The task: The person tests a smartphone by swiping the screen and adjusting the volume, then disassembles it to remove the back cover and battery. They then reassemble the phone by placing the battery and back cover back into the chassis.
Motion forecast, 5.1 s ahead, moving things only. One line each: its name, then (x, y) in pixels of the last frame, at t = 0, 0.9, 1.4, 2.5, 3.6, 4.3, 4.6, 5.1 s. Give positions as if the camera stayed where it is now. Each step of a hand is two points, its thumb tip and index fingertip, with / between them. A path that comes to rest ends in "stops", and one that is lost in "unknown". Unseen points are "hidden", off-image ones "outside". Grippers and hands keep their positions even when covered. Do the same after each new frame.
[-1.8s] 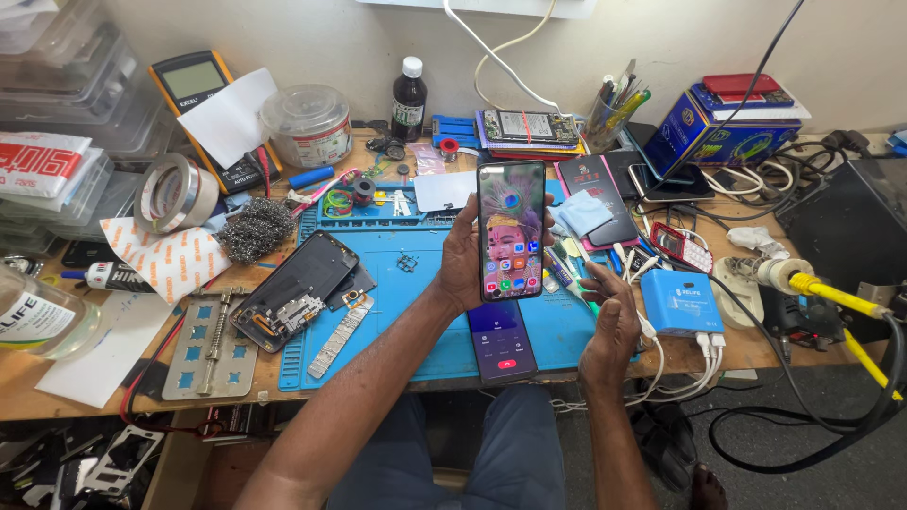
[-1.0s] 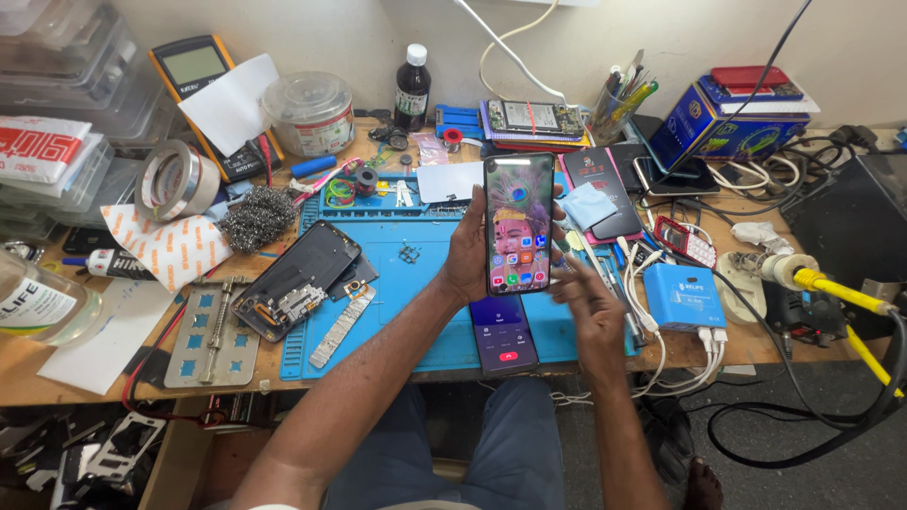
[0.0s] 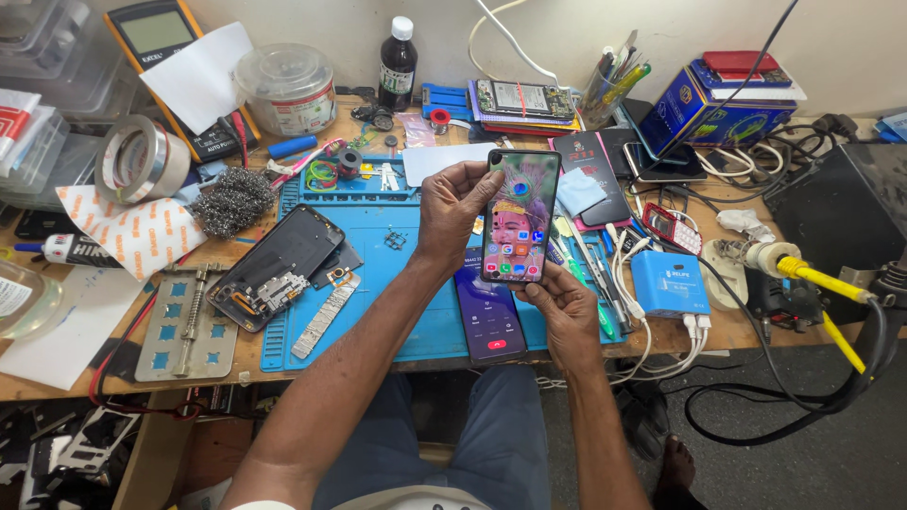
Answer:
left hand: (501, 177)/(505, 171) (496, 172)/(507, 172) (491, 171)/(505, 175) (480, 178)/(532, 161) (478, 178)/(521, 156) (482, 178)/(531, 162) (480, 177)/(521, 159) (477, 175)/(535, 162)
right hand: (527, 287)/(528, 259) (530, 287)/(530, 261) (529, 287)/(528, 260) (542, 220)/(584, 163) (530, 217)/(564, 156) (548, 219)/(584, 159) (530, 215)/(563, 156) (559, 227)/(591, 172)

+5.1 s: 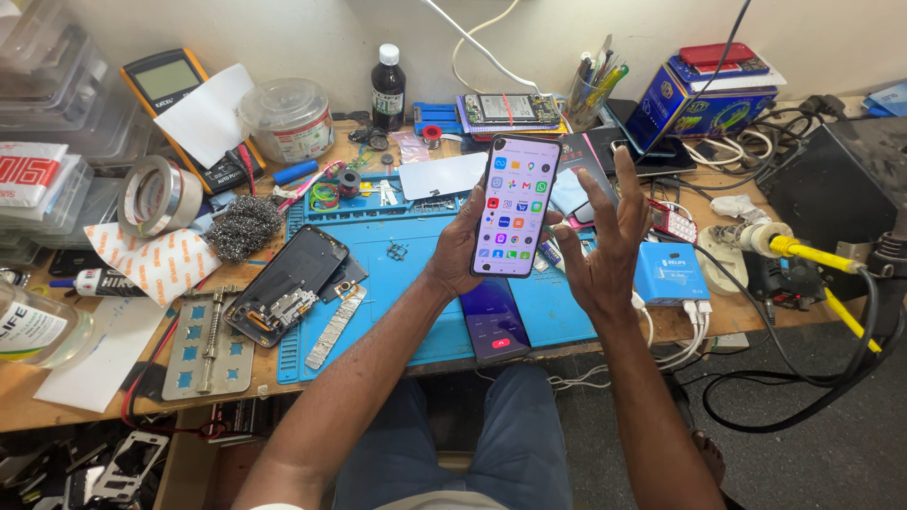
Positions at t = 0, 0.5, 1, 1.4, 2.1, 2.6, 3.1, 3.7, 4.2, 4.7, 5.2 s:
smartphone with exposed back: (514, 207) (513, 210) (516, 207) (512, 210) (513, 209) (514, 207) (505, 211) (475, 285) (474, 302) (469, 291) (465, 289)
left hand: (473, 184)/(527, 167) (473, 187)/(533, 177) (476, 187)/(523, 168) (473, 187)/(532, 178) (472, 188)/(530, 178) (473, 186)/(531, 178) (526, 223)/(492, 159) (500, 253)/(489, 227) (495, 272)/(486, 251) (496, 259)/(483, 242) (491, 257)/(478, 241)
right hand: (555, 226)/(581, 172) (544, 247)/(570, 202) (520, 230)/(541, 175) (540, 238)/(561, 183) (514, 288)/(527, 246) (559, 281)/(570, 244) (541, 249)/(543, 224) (502, 277)/(497, 263) (511, 269)/(515, 252) (506, 255)/(507, 239) (505, 253)/(504, 238)

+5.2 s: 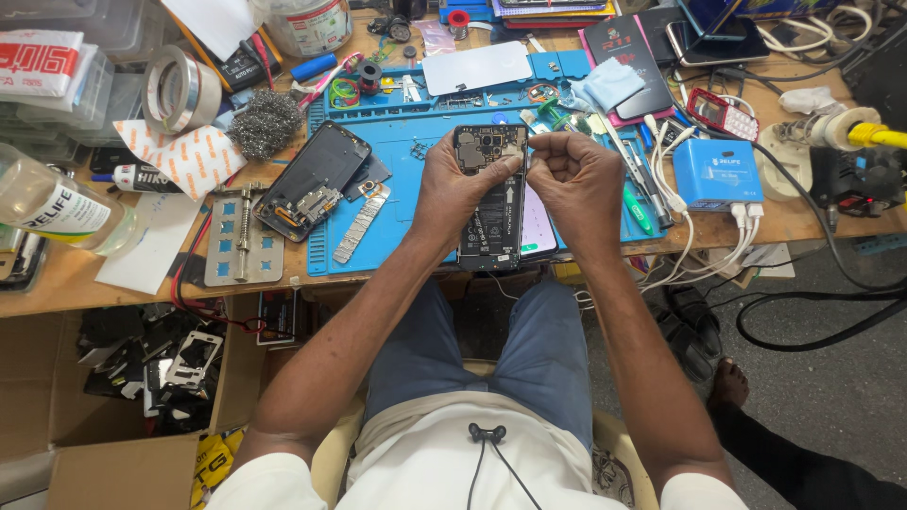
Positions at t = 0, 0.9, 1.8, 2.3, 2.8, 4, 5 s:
smartphone with exposed back: (490, 197) (493, 123) (480, 137) (475, 139) (462, 140) (486, 151) (486, 151)
small SIM tray: hidden hidden hidden hidden (529, 182) (510, 185) (509, 186)
left hand: (518, 162)/(505, 145) (446, 191)/(418, 84) (490, 170)/(482, 134) (484, 171)/(476, 137) (471, 174)/(424, 103) (502, 185)/(497, 193) (494, 173)/(503, 182)
right hand: (534, 159)/(533, 143) (537, 184)/(537, 149) (527, 186)/(519, 170) (537, 197)/(513, 174) (545, 189)/(524, 169) (522, 186)/(515, 174) (516, 188)/(519, 181)

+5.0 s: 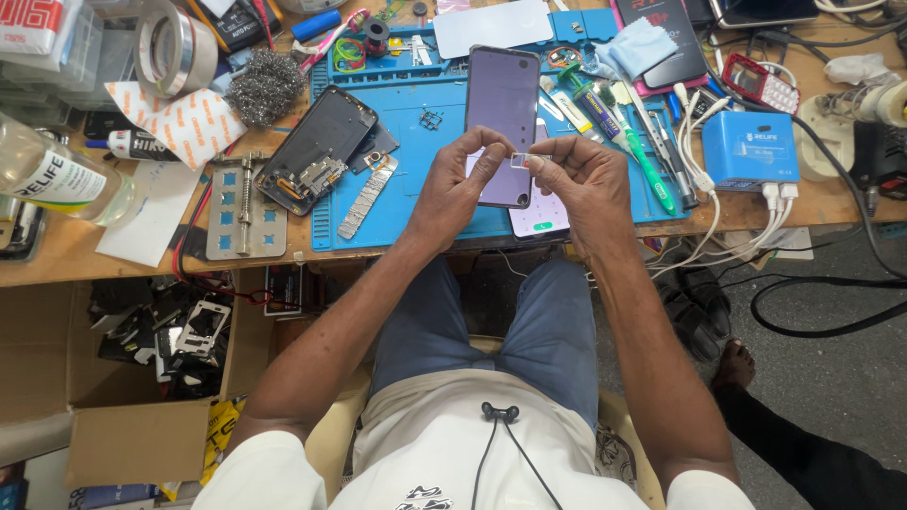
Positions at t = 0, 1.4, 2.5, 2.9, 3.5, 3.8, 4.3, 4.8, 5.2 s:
smartphone with exposed back: (502, 122) (459, 121) (449, 125) (457, 129) (467, 130) (471, 132) (478, 141) (516, 156) (518, 136)
small SIM tray: (522, 160) (506, 177) (506, 196) (512, 197) (515, 197) (514, 199) hidden hidden hidden
left hand: (506, 146)/(514, 156) (475, 169)/(452, 106) (479, 182)/(440, 100) (490, 188)/(445, 100) (499, 187)/(446, 102) (502, 190)/(454, 101) (503, 209)/(461, 114) (500, 230)/(504, 111) (374, 100)/(465, 81)
right hand: (528, 163)/(532, 155) (517, 181)/(518, 169) (515, 198)/(513, 184) (516, 199)/(516, 188) (523, 188)/(513, 182) (526, 200)/(517, 191) (526, 209)/(515, 205) (602, 148)/(584, 112) (580, 184)/(580, 160)

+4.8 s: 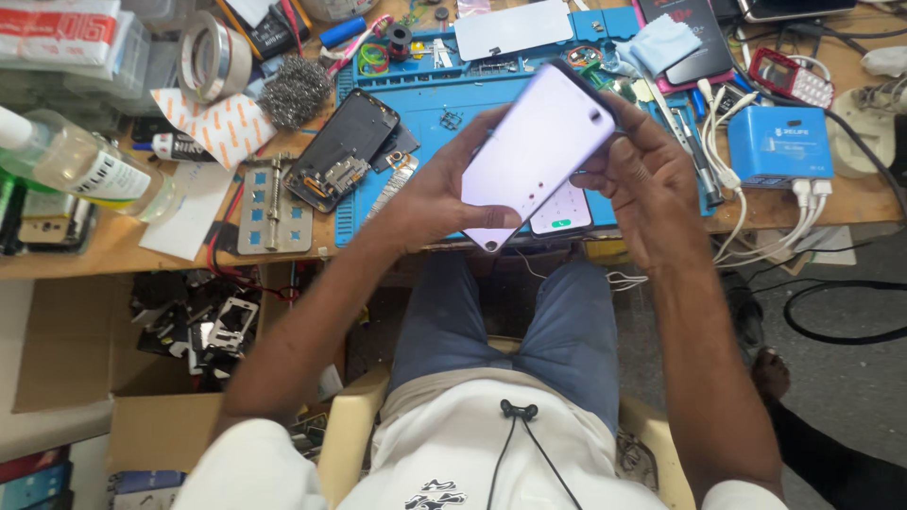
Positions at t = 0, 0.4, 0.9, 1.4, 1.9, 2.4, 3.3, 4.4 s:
smartphone with exposed back: (536, 154) (538, 135) (503, 111) (561, 25) (569, 53) (563, 49) (559, 59) (558, 58)
left hand: (519, 227)/(523, 110) (397, 101)/(485, 82) (440, 77)/(533, 54) outside (516, 3)/(605, 6) (507, 13)/(594, 8) (505, 18)/(593, 14) (502, 18)/(591, 17)
right hand: (623, 145)/(604, 110) (600, 183)/(600, 158) (586, 200)/(598, 170) (617, 129)/(626, 100) (618, 136)/(628, 104) (582, 160)/(574, 136) (569, 166)/(567, 135) (564, 171)/(563, 134)

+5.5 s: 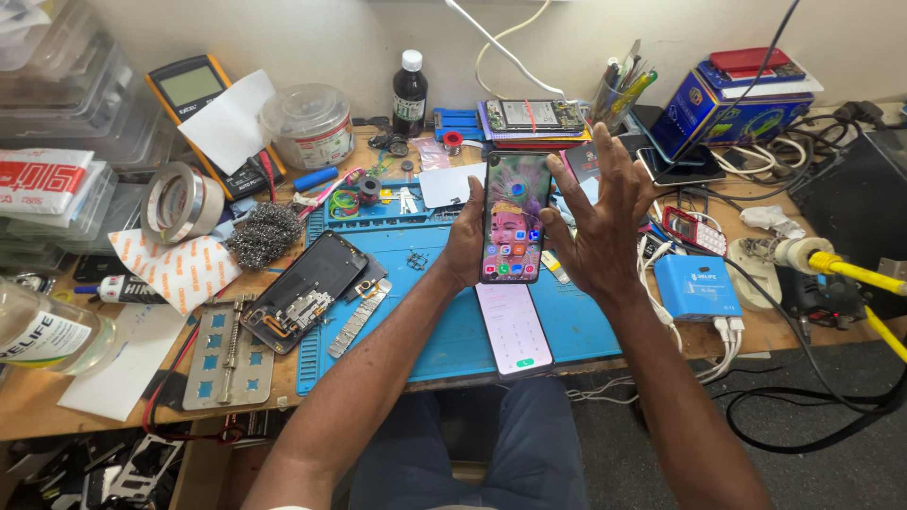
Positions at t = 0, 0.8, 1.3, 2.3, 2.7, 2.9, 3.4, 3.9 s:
right hand: (541, 210)/(549, 161) (543, 275)/(548, 238) (541, 277)/(542, 239) (531, 277)/(531, 239) (541, 266)/(551, 219) (541, 266)/(551, 222) (543, 267)/(549, 226) (545, 274)/(542, 240)

